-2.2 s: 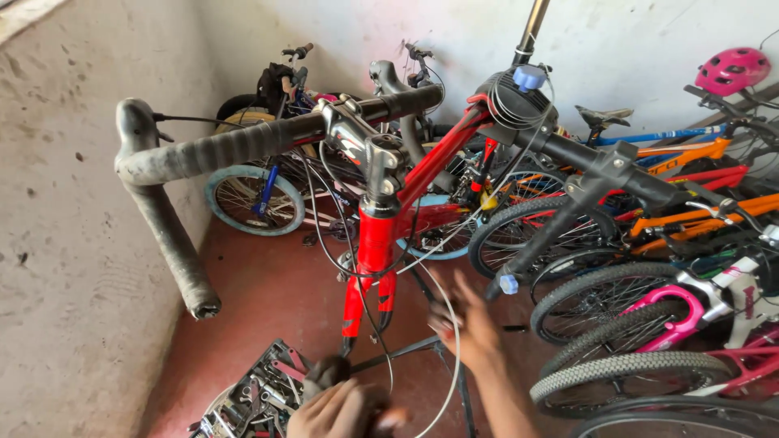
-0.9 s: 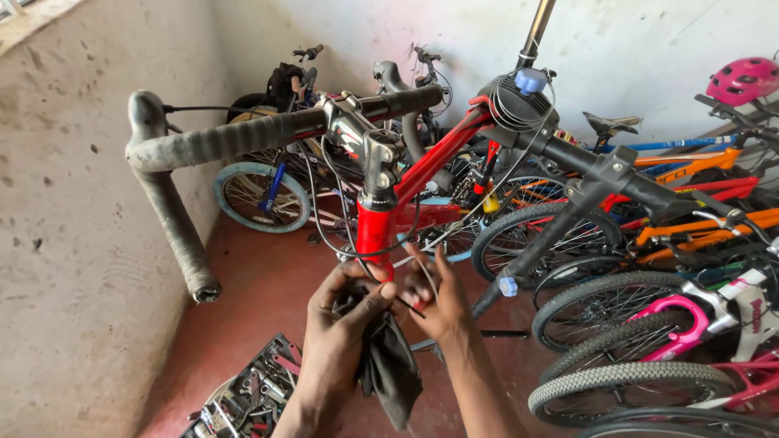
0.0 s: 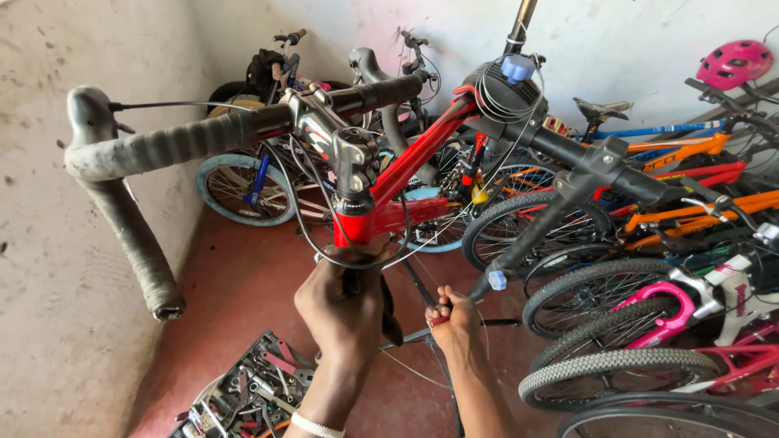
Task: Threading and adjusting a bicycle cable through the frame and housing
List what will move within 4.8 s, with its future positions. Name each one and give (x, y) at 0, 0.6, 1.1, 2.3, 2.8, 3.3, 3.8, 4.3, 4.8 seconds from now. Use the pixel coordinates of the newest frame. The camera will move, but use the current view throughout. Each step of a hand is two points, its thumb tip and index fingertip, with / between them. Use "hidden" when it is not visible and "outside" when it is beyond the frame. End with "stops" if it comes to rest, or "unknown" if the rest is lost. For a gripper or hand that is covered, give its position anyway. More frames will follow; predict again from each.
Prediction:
dark cloth rag: (380, 304) (379, 301) (378, 295) (380, 288) (365, 297) (374, 318) (390, 344) (389, 350) (399, 326)
thin silver bicycle cable: (420, 365) (413, 285) (392, 269) hidden hidden hidden (402, 275) (403, 257) (405, 258)
left hand: (380, 258)/(369, 255) (374, 252)/(364, 242) (369, 254)/(365, 251) (375, 250)/(345, 246) (374, 260)/(339, 216) (377, 264)/(331, 234) (373, 366)/(370, 348) (383, 317)/(378, 311) (411, 342)/(413, 297)
right hand: (451, 288)/(446, 290) (445, 287)/(439, 282) (434, 237)/(430, 230) (396, 246)/(379, 248) (391, 244)/(392, 256) (400, 280)/(373, 317) (428, 297)/(419, 304) (409, 284)/(405, 275) (422, 298)/(416, 280)

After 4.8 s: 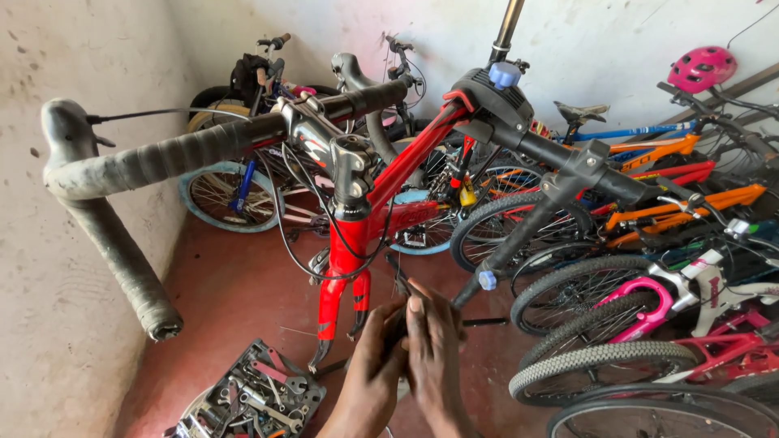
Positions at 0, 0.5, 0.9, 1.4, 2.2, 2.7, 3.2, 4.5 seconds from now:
dark cloth rag: (394, 335) (382, 345) (433, 355) (389, 314) (391, 327) (377, 356) (367, 327) (365, 399)
thin silver bicycle cable: (398, 265) (397, 272) (390, 303) hidden hidden (400, 275) hidden (392, 303)
metal hex key: hidden hidden (280, 291) (290, 213) (321, 234) (309, 245) (322, 248) (301, 257)
left hand: (407, 350)/(407, 304) (365, 309)/(378, 297) (307, 288)/(322, 281) (361, 238)/(331, 197) (360, 240)/(343, 209) (352, 249)/(342, 252) (366, 269)/(354, 242) (360, 274)/(358, 263)
right hand: (416, 306)/(410, 287) (376, 361)/(360, 354) (445, 314)/(428, 303) (392, 259)/(382, 258) (407, 301)/(387, 299) (395, 297)/(376, 303) (386, 258)/(375, 252) (381, 332)/(371, 343)

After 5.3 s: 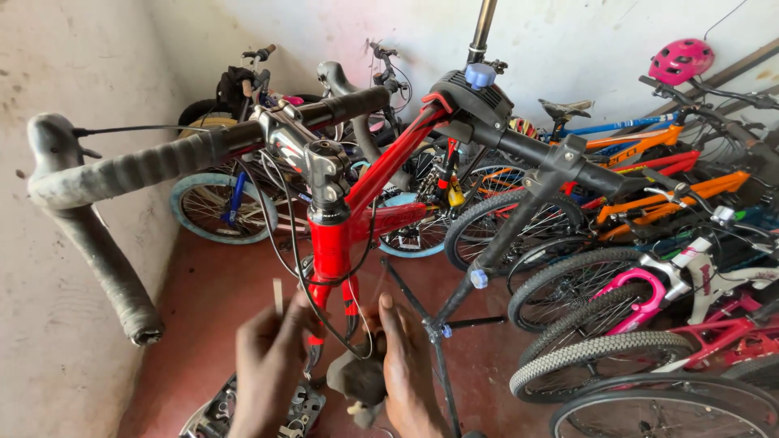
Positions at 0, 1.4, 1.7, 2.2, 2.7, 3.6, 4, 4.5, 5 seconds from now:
dark cloth rag: (358, 381) (348, 364) (358, 360) (373, 354) outside (341, 395) (358, 409) (364, 353) (350, 403)
thin silver bicycle cable: (363, 322) (269, 292) (275, 307) (289, 321) (305, 347) (277, 299) (281, 299) (294, 336) (271, 304)
metal hex key: (278, 296) (244, 337) (298, 339) (300, 349) (283, 342) (251, 328) (267, 325) (223, 332) (291, 338)
left hand: (298, 302)/(322, 321) (258, 337)/(301, 342) (312, 354)/(333, 351) (329, 344)/(352, 354) (338, 320)/(357, 317) (293, 338)/(310, 329) (312, 348)/(324, 352) (268, 342)/(273, 327) (323, 333)/(332, 354)
right hand: (385, 302)/(359, 323) (336, 327)/(335, 325) (303, 393)/(296, 396) (367, 262)/(358, 268) (331, 397)/(331, 402) (319, 357)/(319, 366) (332, 357)/(326, 352) (364, 299)/(364, 306) (340, 371)/(333, 370)

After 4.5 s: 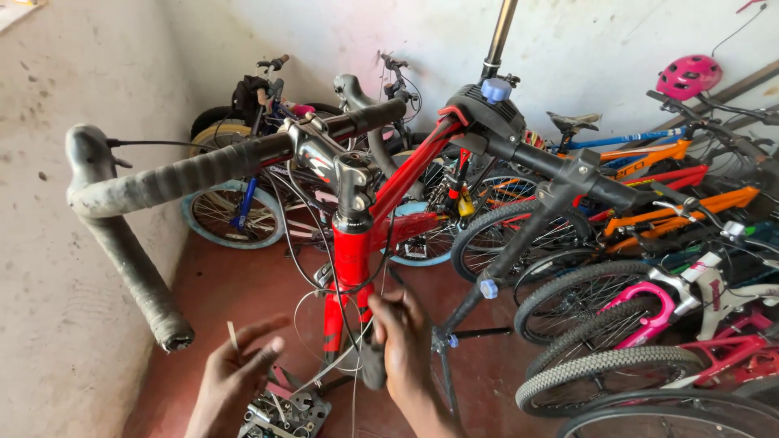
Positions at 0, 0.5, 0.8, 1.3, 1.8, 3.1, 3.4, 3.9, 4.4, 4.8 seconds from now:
dark cloth rag: (374, 359) (359, 409) (368, 371) (410, 366) (382, 325) (343, 317) (347, 326) (345, 336) stops
thin silver bicycle cable: (304, 341) (281, 308) (282, 300) (284, 307) (269, 297) outside stops
metal hex key: (232, 336) (302, 342) (298, 331) hidden hidden (390, 257) stops
left hand: (277, 346)/(282, 331) (334, 338)/(342, 359) (343, 331)/(342, 326) (382, 358)/(392, 340) (358, 327)/(381, 302) (351, 315)/(313, 268) (349, 321)/(310, 279) (344, 312)/(329, 280) (343, 309)/(323, 272) (347, 312)/(331, 280)
right hand: (374, 304)/(374, 311) (350, 377)/(343, 375) (326, 406)/(322, 396) (440, 322)/(430, 324) (361, 379)/(369, 339) (402, 286)/(395, 265) (396, 286)/(391, 268) (395, 277)/(390, 267) (402, 269)/(392, 260) (402, 268)/(399, 264)

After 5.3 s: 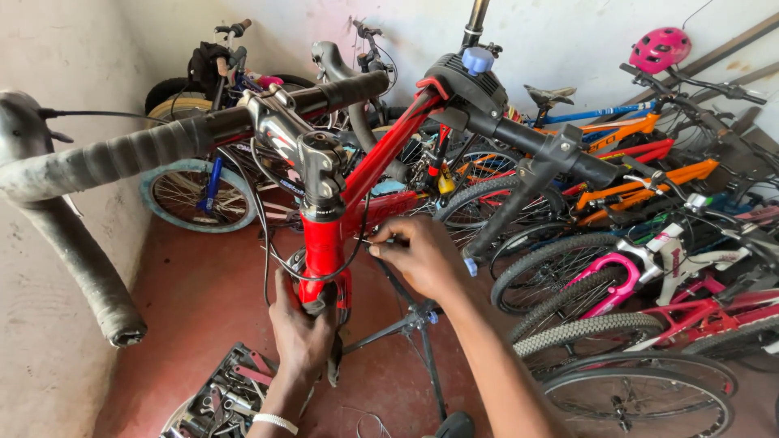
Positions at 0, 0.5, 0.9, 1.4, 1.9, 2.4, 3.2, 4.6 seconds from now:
left hand: (325, 300)/(307, 264) (320, 301)/(300, 266) (330, 292)/(307, 266) (331, 281)/(304, 266) (323, 297)/(305, 265) (323, 300)/(307, 271) (332, 288)/(303, 263) (331, 286)/(303, 268)
right hand: (375, 256)/(377, 248) (383, 246)/(377, 244) (381, 234)/(385, 229) (378, 232)/(376, 217) (376, 241)/(381, 239) (387, 257)/(380, 251) (379, 234)/(382, 239) (366, 242)/(363, 238)

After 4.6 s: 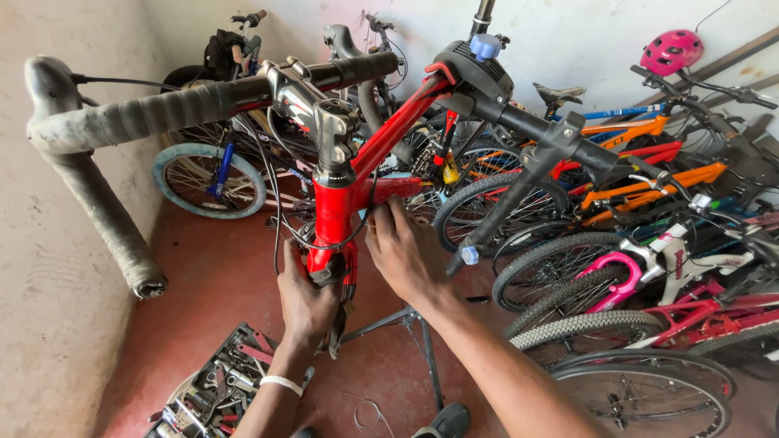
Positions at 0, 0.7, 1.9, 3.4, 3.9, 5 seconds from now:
metal hex key: (368, 221) (391, 245) (394, 254) (372, 219) (362, 216) (395, 241)
right hand: (377, 223)/(375, 219) (375, 259)/(371, 256) (407, 240)/(396, 248) (386, 212)/(381, 206) (367, 219)/(378, 215) (402, 250)/(408, 248)

